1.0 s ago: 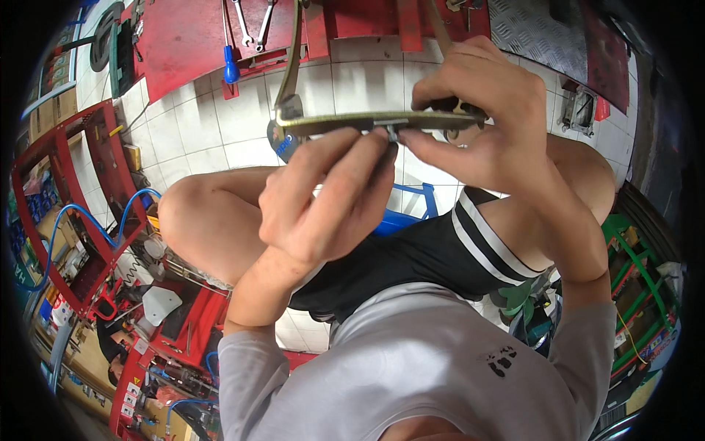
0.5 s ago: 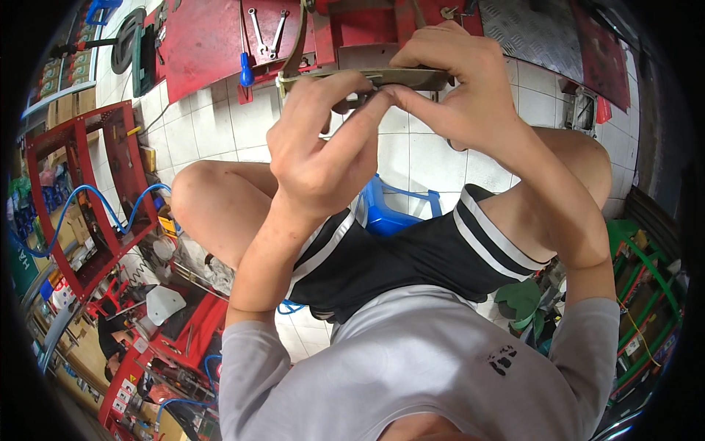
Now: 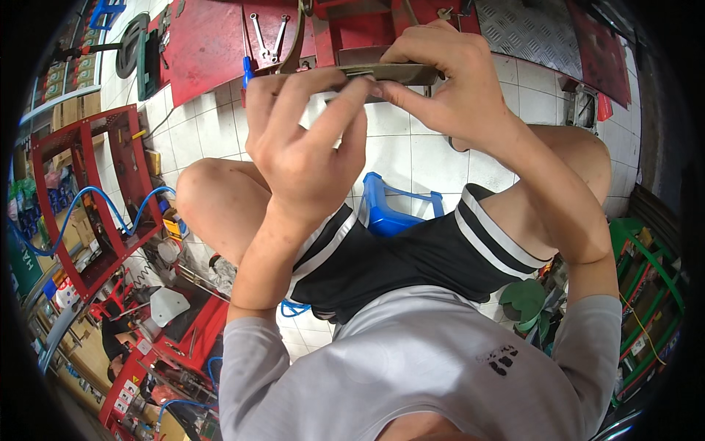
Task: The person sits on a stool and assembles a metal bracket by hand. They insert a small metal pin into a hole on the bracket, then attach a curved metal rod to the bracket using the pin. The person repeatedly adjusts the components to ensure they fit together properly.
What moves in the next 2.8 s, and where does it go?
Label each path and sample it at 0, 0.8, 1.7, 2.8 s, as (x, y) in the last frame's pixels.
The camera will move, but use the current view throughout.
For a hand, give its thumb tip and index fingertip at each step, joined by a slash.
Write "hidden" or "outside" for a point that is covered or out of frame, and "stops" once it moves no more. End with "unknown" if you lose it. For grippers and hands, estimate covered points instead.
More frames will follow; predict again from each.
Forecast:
left hand: (350, 101)/(362, 83) (358, 94)/(355, 83) (360, 99)/(354, 83) (369, 94)/(358, 90)

